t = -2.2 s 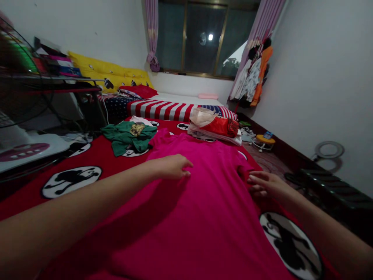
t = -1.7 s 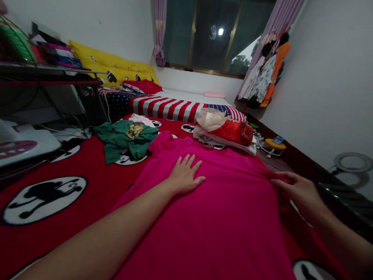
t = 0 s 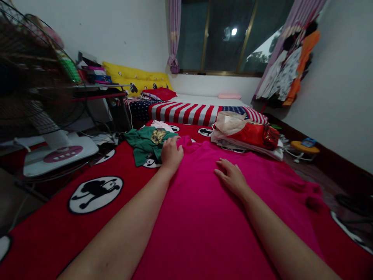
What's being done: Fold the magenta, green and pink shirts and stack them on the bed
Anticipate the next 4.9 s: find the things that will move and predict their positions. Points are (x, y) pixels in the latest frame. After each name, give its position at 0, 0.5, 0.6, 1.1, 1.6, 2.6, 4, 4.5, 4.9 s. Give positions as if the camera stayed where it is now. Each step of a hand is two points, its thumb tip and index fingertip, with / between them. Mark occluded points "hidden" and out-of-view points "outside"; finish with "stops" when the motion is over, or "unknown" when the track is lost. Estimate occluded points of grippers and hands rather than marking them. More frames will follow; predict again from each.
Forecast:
magenta shirt: (216, 206) (218, 206) (223, 210) (224, 210) (225, 211) (218, 228) (242, 216) (237, 205) (238, 205)
left hand: (181, 146)/(181, 138) (194, 150)/(193, 144) (213, 165)/(215, 158) (205, 168)/(206, 163) (208, 172)/(210, 171) (151, 217)/(148, 207) (221, 173)/(222, 160) (223, 179)/(218, 163) (224, 179)/(218, 165)
right hand: (215, 170)/(215, 163) (215, 170)/(215, 163) (217, 169)/(216, 163) (223, 160)/(223, 172) (224, 164)/(225, 169) (210, 169)/(209, 165) (225, 161)/(230, 149) (235, 169)/(232, 161) (229, 153)/(230, 153)

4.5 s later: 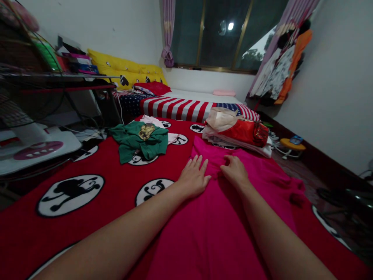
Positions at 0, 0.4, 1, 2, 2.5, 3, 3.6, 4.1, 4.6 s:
magenta shirt: (224, 202) (226, 202) (223, 200) (224, 217) (225, 240) (231, 247) (224, 225) (216, 222) (214, 236)
right hand: (224, 167)/(222, 159) (219, 150)/(220, 150) (209, 142)/(209, 140) (271, 195)/(270, 196) outside unknown

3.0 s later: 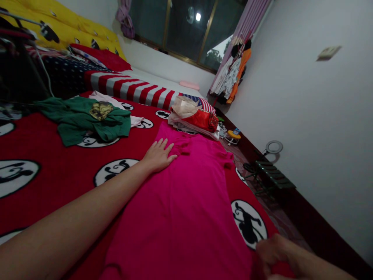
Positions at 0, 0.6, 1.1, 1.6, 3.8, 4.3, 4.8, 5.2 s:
magenta shirt: (186, 198) (183, 190) (177, 189) (175, 198) (176, 184) (177, 178) (178, 178) (176, 182)
left hand: (177, 155)/(172, 144) (176, 155)/(172, 144) (175, 155)/(174, 142) (174, 155)/(172, 143) (171, 136)/(170, 136) (171, 136)/(170, 136) (170, 134)/(169, 130) (181, 143)/(181, 138)
right hand: (263, 279)/(261, 273) (222, 157)/(227, 161) (200, 138)/(201, 135) (177, 145)/(176, 141) (197, 178)/(195, 177) (199, 136)/(200, 136) (203, 133)/(201, 132) (181, 143)/(180, 136)

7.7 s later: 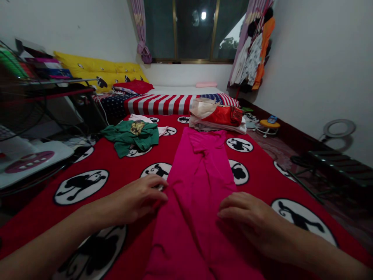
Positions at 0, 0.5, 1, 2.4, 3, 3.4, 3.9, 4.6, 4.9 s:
magenta shirt: (198, 194) (199, 195) (206, 162) (204, 177) (204, 178) (204, 180) (198, 180) stops
left hand: (153, 207)/(170, 202) (158, 234)/(175, 237) (185, 139)/(186, 145) (226, 160)/(216, 162) (224, 146)/(221, 141) (194, 145)/(191, 144) (183, 155)/(181, 152) (191, 147)/(191, 142) (198, 152)/(201, 140)
right hand: (235, 221)/(216, 223) (240, 238)/(227, 241) unknown

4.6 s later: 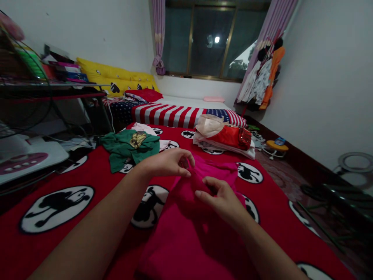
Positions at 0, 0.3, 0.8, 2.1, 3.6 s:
magenta shirt: (195, 218) (195, 221) (200, 217) (204, 224) (205, 203)
left hand: (192, 177)/(193, 169) (200, 187)/(205, 166) (189, 187)/(195, 172) (189, 210)/(190, 195) (195, 165)/(197, 152)
right hand: (196, 191)/(198, 191) (201, 182)/(198, 177) (221, 177)/(220, 175) (239, 222)/(236, 215) (226, 173)/(224, 161)

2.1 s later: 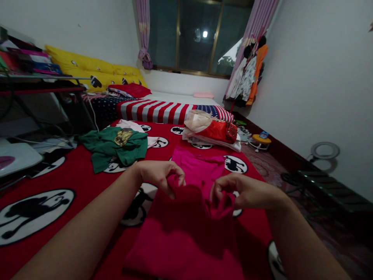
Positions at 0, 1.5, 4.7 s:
magenta shirt: (189, 214) (193, 195) (212, 125)
left hand: (176, 203)/(178, 189) (184, 159)/(186, 147) (168, 157)/(173, 156)
right hand: (223, 209)/(221, 202) (213, 165)/(212, 154) (213, 143)/(213, 141)

